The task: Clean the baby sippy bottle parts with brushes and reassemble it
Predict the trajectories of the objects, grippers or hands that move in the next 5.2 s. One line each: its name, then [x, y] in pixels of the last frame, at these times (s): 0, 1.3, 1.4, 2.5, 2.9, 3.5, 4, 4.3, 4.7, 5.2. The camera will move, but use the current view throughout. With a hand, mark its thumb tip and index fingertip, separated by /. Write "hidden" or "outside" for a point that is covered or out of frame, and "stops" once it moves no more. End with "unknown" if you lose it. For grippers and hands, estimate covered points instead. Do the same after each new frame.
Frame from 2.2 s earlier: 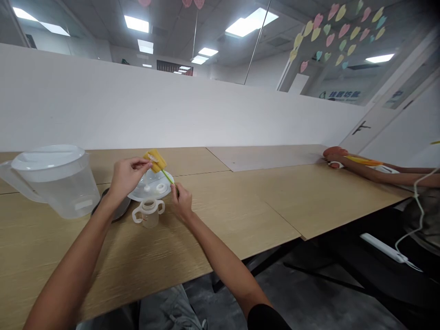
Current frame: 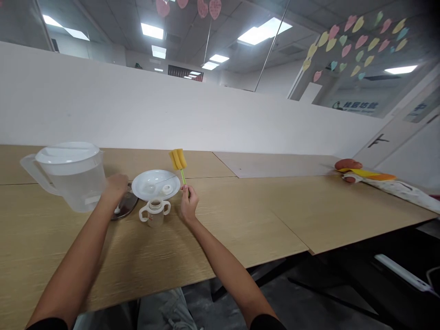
yellow sponge brush with green handle: [181, 168] [173, 170] [173, 170] [160, 183] [174, 171] [176, 170] [175, 170] [179, 169] [185, 170] [186, 170]
clear dome bottle cap: hidden [154, 154] [155, 154] [150, 173] [133, 164] hidden hidden hidden [129, 191] [129, 191]
left hand: [136, 182]/[130, 186] [149, 149]/[153, 155] [146, 148]/[150, 155] [155, 176]/[155, 169] [133, 168]/[137, 155] unknown
right hand: [186, 186]/[180, 190] [180, 190]/[176, 195] [179, 190]/[176, 195] [174, 195]/[173, 195] [183, 188]/[179, 192] [184, 187]/[181, 192] [183, 187]/[180, 194] [185, 186]/[182, 191] [189, 185]/[184, 191] [189, 185]/[184, 190]

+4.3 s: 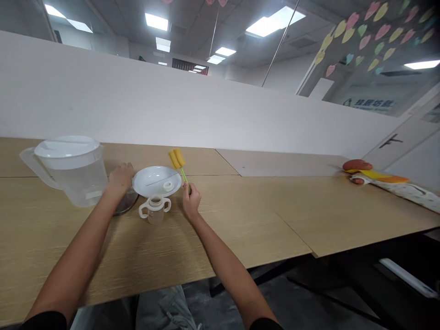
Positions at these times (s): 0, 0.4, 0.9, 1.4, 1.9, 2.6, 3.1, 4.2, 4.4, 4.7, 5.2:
yellow sponge brush with green handle: [180, 166] [187, 167] [187, 167] [173, 169] [174, 169] [174, 169] [174, 168] [189, 165] stops
small clear silicone nipple: hidden hidden [158, 186] [157, 164] [159, 158] [162, 167] [165, 160] hidden hidden hidden hidden
left hand: [129, 178]/[131, 170] [166, 183]/[168, 183] [160, 189]/[160, 187] [156, 156]/[154, 160] [156, 160]/[156, 152] [163, 160]/[162, 170] [163, 159]/[160, 168] [139, 183]/[123, 182] [140, 186]/[128, 184] [145, 184]/[143, 181] [164, 191]/[165, 187]

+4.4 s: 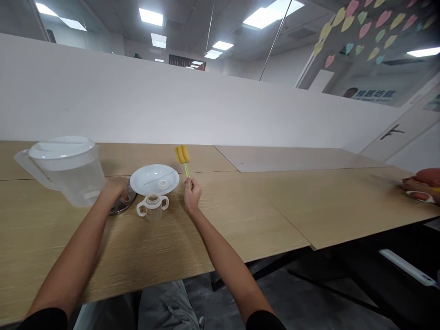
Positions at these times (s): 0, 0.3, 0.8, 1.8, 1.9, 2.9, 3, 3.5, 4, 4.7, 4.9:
yellow sponge brush with green handle: [185, 162] [184, 162] [182, 162] [166, 172] [165, 173] [170, 169] [170, 168] [169, 169] [169, 169] [169, 166] [172, 164]
clear sippy bottle with white handles: [153, 207] [153, 207] [153, 207] [153, 207] [153, 207] [153, 207] [153, 207] [153, 207] [153, 207] [162, 194] [167, 188]
white screw collar ring: [163, 182] [163, 182] [161, 185] [156, 156] [155, 158] [120, 193] [121, 195] [122, 201] stops
left hand: [138, 185]/[126, 184] [142, 183]/[141, 180] [162, 189]/[163, 186] [158, 159]/[152, 146] [158, 162]/[152, 145] [121, 194]/[120, 190] [123, 196]/[122, 191] [124, 202]/[126, 197] unknown
right hand: [189, 178]/[185, 185] [189, 178]/[184, 184] [187, 178]/[183, 185] [176, 187]/[175, 194] [175, 187]/[174, 194] [179, 184]/[179, 191] [179, 184]/[179, 191] [179, 185]/[178, 192] [179, 185]/[178, 191] [176, 183]/[174, 190] [177, 181]/[174, 187]

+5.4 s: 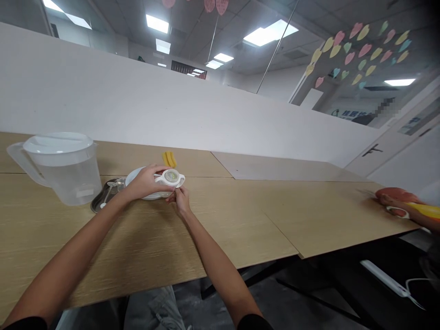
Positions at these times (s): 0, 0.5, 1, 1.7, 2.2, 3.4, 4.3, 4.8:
yellow sponge brush with green handle: [170, 162] [172, 160] [172, 159] [148, 143] hidden [149, 164] [161, 165] [195, 172]
clear sippy bottle with white handles: [169, 182] [168, 178] [166, 177] [145, 159] [131, 154] [142, 163] [138, 165] [140, 167]
left hand: [175, 189]/[174, 172] [176, 183]/[175, 168] [173, 178]/[169, 169] [154, 166]/[145, 146] [140, 160]/[133, 145] [145, 168]/[144, 158] [138, 169]/[141, 159] [144, 170]/[143, 161]
right hand: [173, 184]/[172, 187] [173, 181]/[172, 186] [174, 180]/[172, 185] [176, 167]/[172, 173] [175, 158]/[171, 157] [164, 169]/[157, 167] [181, 170]/[182, 174] [200, 175]/[202, 180]

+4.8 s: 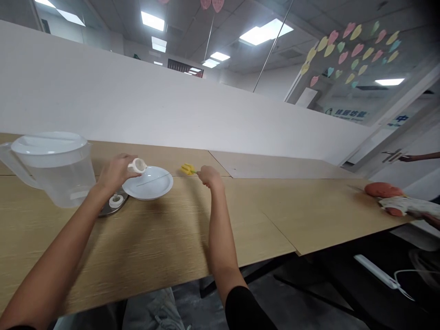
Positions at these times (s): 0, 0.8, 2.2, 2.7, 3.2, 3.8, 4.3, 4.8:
yellow sponge brush with green handle: [192, 171] [179, 185] [169, 191] stops
clear sippy bottle with white handles: [136, 167] [150, 185] [150, 209] stops
clear spout with weighted straw: [93, 205] [93, 205] [93, 205] [93, 205] [96, 198] [99, 191] [135, 159] [137, 165]
thin wire straw brush: [151, 181] [151, 181] [151, 181] [151, 181] [151, 181] [151, 181] [160, 180] [160, 153]
left hand: [140, 171]/[139, 161] [160, 188]/[156, 175] [115, 191]/[112, 193] [111, 195]/[112, 195] [116, 198]/[114, 196] [105, 181]/[109, 179] [142, 164]/[131, 167] [148, 168]/[142, 164]
right hand: [198, 174]/[200, 180] [180, 196]/[183, 199] [181, 177]/[187, 185] [176, 174]/[183, 183] [174, 175]/[179, 181] [171, 176]/[168, 173] [170, 167]/[169, 166] [188, 145]/[188, 129]

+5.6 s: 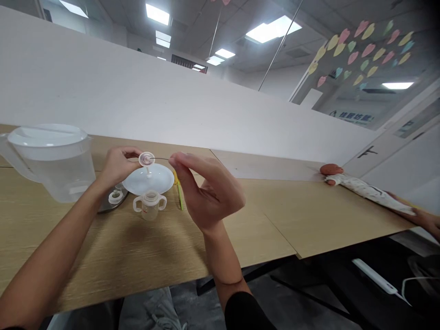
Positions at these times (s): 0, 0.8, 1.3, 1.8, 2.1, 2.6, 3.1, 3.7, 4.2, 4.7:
clear spout with weighted straw: [146, 160] [148, 160] [151, 164] [154, 165] [154, 159] [161, 159] [153, 162] [146, 182] [148, 173] [159, 159]
thin wire straw brush: [162, 159] [153, 158] [152, 160] [162, 157] [166, 155] [172, 153] [191, 142] [169, 166] [170, 173] hidden
left hand: [150, 161]/[145, 160] [151, 159]/[148, 159] [149, 161]/[150, 162] [155, 164]/[156, 164] [157, 161]/[156, 160] [159, 163]/[160, 162] [149, 161]/[153, 162] [144, 179]/[148, 181] [150, 173]/[151, 176] [160, 164]/[161, 165]
right hand: [175, 165]/[167, 152] [168, 160]/[157, 159] [161, 155]/[149, 156] [156, 159]/[149, 163] [156, 153]/[151, 157] [174, 142]/[173, 149] [207, 133]/[197, 140] [176, 151]/[175, 156] [177, 170]/[178, 170] [163, 149]/[162, 141]

